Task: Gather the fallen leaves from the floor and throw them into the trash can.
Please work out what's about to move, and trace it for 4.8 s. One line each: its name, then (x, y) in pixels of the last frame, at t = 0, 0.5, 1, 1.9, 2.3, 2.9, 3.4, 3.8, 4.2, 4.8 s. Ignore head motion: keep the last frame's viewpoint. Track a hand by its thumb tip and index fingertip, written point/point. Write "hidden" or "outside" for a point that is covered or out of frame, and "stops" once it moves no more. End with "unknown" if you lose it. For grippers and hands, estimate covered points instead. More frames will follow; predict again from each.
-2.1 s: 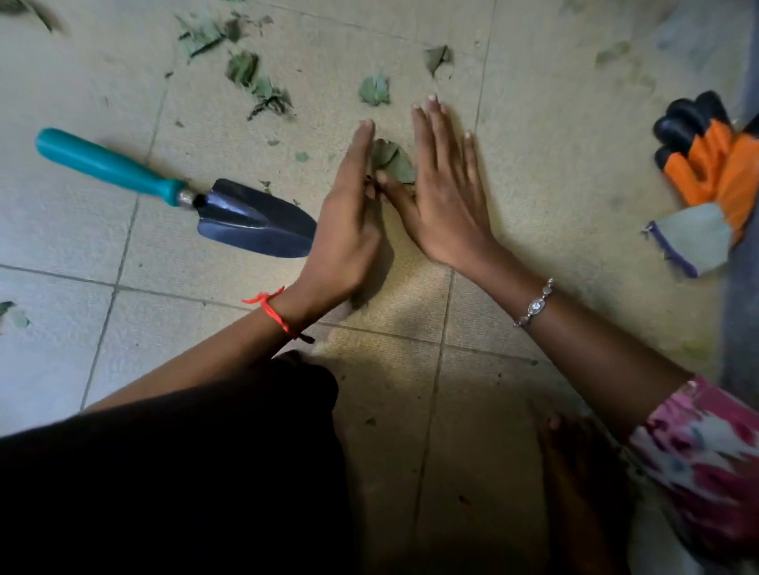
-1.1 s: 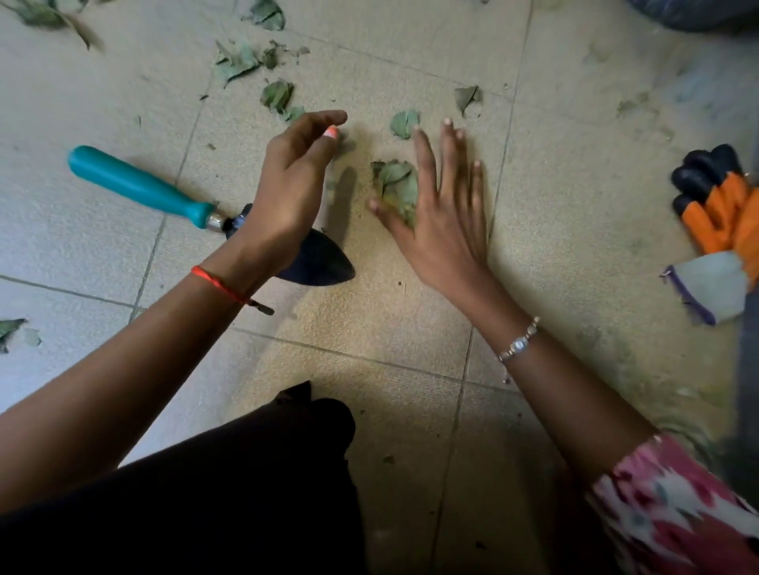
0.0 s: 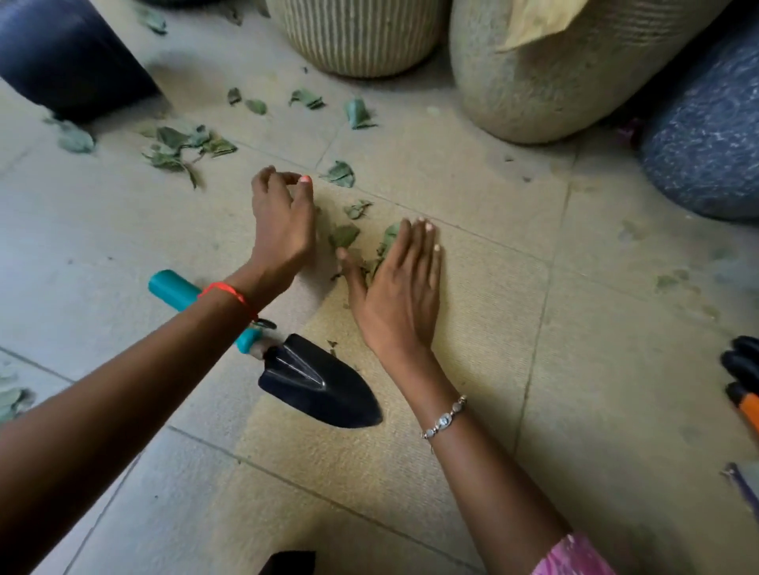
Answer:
bunch of green leaves: (370, 247) (315, 216) (284, 177) (267, 194) (267, 194) (223, 186) (210, 183) (161, 200) (134, 189) (124, 199)
left hand: (300, 174)/(304, 178) (258, 179)/(283, 178) (207, 145)/(214, 139) (179, 145)/(134, 113) (152, 137)/(73, 110) (117, 141)/(115, 129) (171, 151)/(192, 136) (113, 134)/(145, 128) (117, 151)/(83, 113) (97, 142)/(124, 135)
right hand: (344, 252)/(412, 217) (307, 285)/(358, 188) (259, 193)/(311, 121) (199, 102)/(208, 95) (167, 122)/(154, 125) (164, 118)/(155, 139) (223, 161)/(256, 133) (145, 141)/(146, 135) (113, 226)/(120, 141) (119, 213)/(106, 174)

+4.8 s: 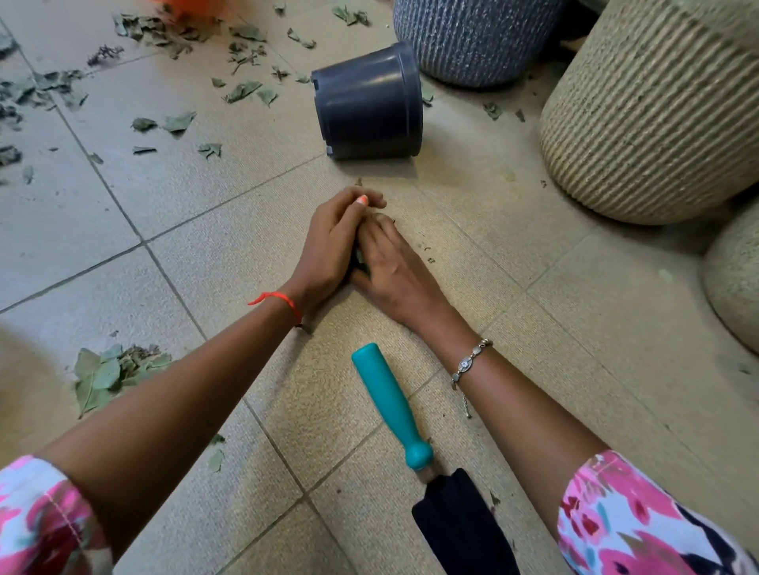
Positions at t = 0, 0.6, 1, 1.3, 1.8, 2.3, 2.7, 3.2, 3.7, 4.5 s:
bunch of green leaves: (358, 255) (365, 256) (346, 251) (324, 245) (275, 330) (278, 346) (288, 344) (295, 343) (290, 344) (320, 389)
pile of green leaves: (116, 375) (116, 375) (116, 375) (116, 375) (152, 403) (230, 385) (230, 360) (238, 344) (235, 376) (98, 398)
left hand: (364, 200)/(383, 199) (350, 204)/(357, 201) (301, 238)/(311, 221) (148, 371)/(164, 353) (202, 458)/(105, 328) (244, 393)/(231, 383) (231, 360)/(211, 377) (243, 341)/(235, 319) (238, 364)/(219, 387) (114, 369)/(103, 429)
right hand: (343, 260)/(347, 221) (358, 274)/(379, 275) (362, 237)/(376, 235) (297, 234)/(315, 254) (253, 318)/(259, 355) (257, 323)/(257, 367) (266, 324)/(268, 370) (269, 320)/(273, 367) (269, 322)/(271, 367) (290, 375)/(284, 410)

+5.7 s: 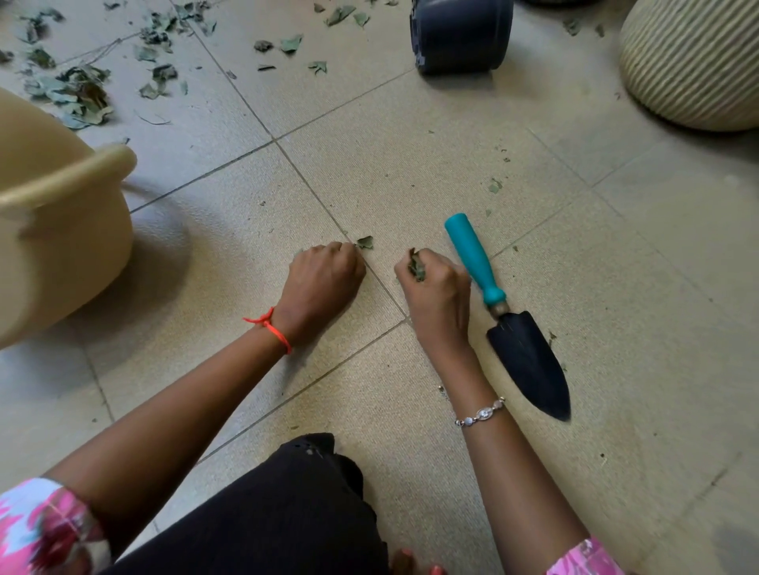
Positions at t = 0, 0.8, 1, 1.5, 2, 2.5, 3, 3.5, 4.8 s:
bunch of green leaves: (416, 266) (388, 268) (390, 268) (390, 268) (391, 267) (392, 267) (393, 266) (390, 268) (643, 55)
pile of green leaves: hidden (342, 223) (336, 234) (320, 263) (304, 293) (303, 289) (319, 282) hidden outside
left hand: (357, 253)/(342, 275) (356, 207)/(344, 237) (371, 216)/(353, 234) (369, 229)/(354, 251) (321, 283)/(300, 307) (324, 288)/(289, 310) (357, 280)/(313, 248) (359, 241)/(337, 251) outside
right hand: (404, 251)/(405, 276) (382, 283)/(401, 284) (382, 280)/(403, 284) (382, 279)/(404, 284) (386, 277)/(404, 286) (387, 276)/(405, 286) (386, 275)/(405, 284) (383, 275)/(403, 284) (581, 45)/(667, 7)

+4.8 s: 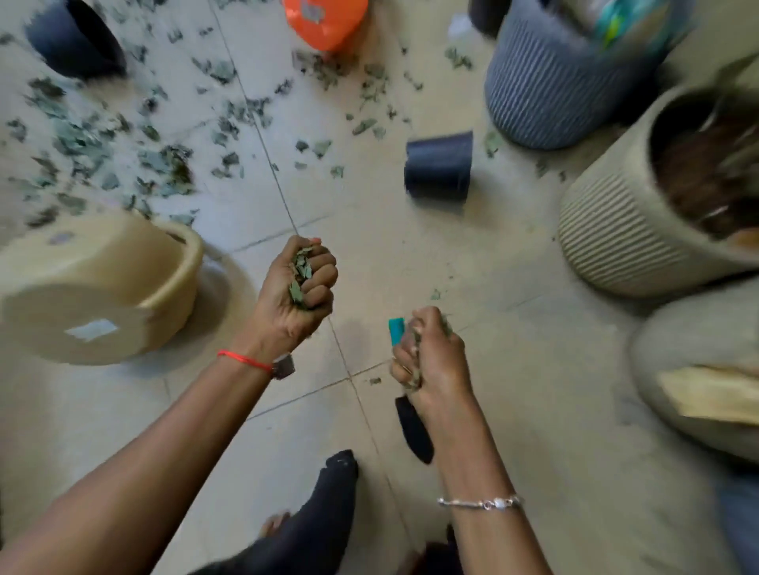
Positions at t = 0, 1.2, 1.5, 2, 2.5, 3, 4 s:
bunch of green leaves: (420, 344) hidden hidden hidden outside outside hidden
pile of green leaves: (300, 275) hidden hidden hidden outside outside hidden

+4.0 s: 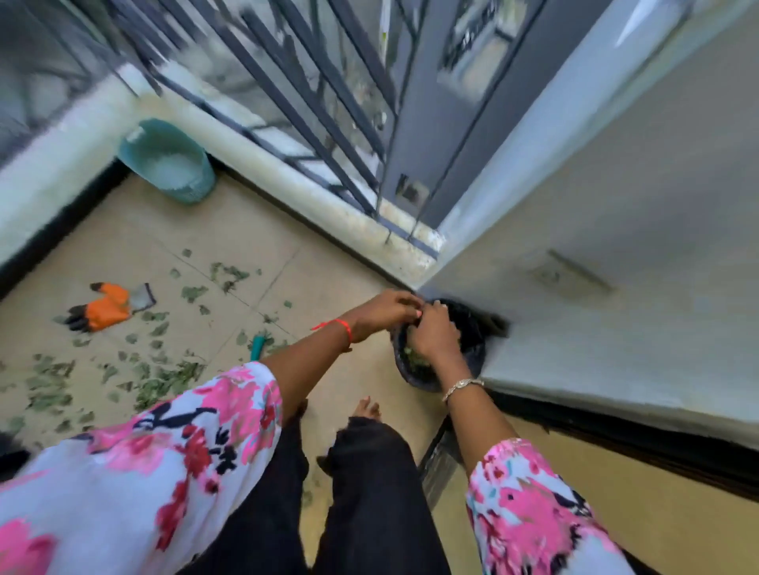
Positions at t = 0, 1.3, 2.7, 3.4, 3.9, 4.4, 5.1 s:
left hand: (413, 317)/(422, 310) outside unknown
right hand: (410, 323)/(418, 310) outside unknown

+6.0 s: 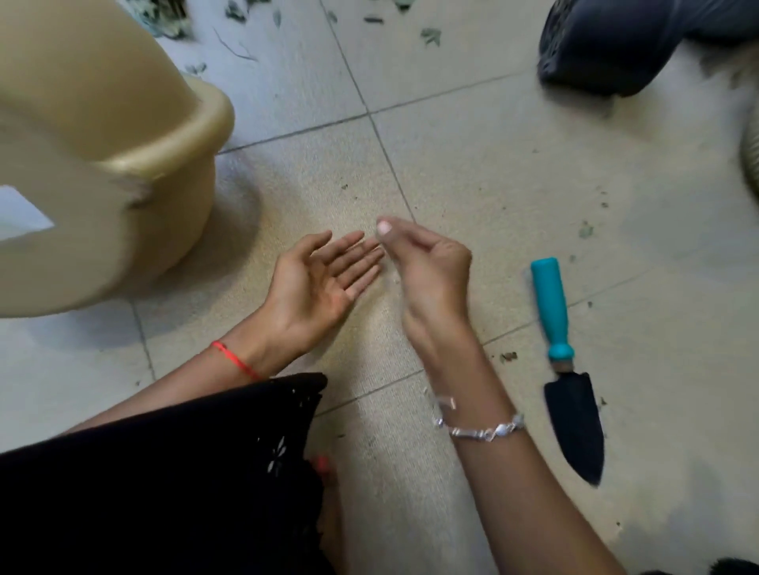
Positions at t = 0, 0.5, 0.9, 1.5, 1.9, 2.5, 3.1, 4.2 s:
small leaf scraps: hidden (302, 253) (312, 245) (381, 294) (391, 288) (404, 286) (396, 247) (383, 230)
left hand: (336, 236)/(368, 232) (318, 219)/(338, 222) (322, 210)/(346, 210) (402, 261)/(429, 270) (414, 257)/(423, 267) (435, 253)/(467, 264) (422, 208)/(435, 215) (404, 191)/(419, 197)
right hand: (377, 234)/(375, 221) (383, 244)/(413, 204) (373, 319)/(364, 307) (430, 285)/(414, 267) (511, 354)/(496, 336) (469, 248)/(466, 234) (578, 264)/(581, 260) (513, 129)/(569, 126)

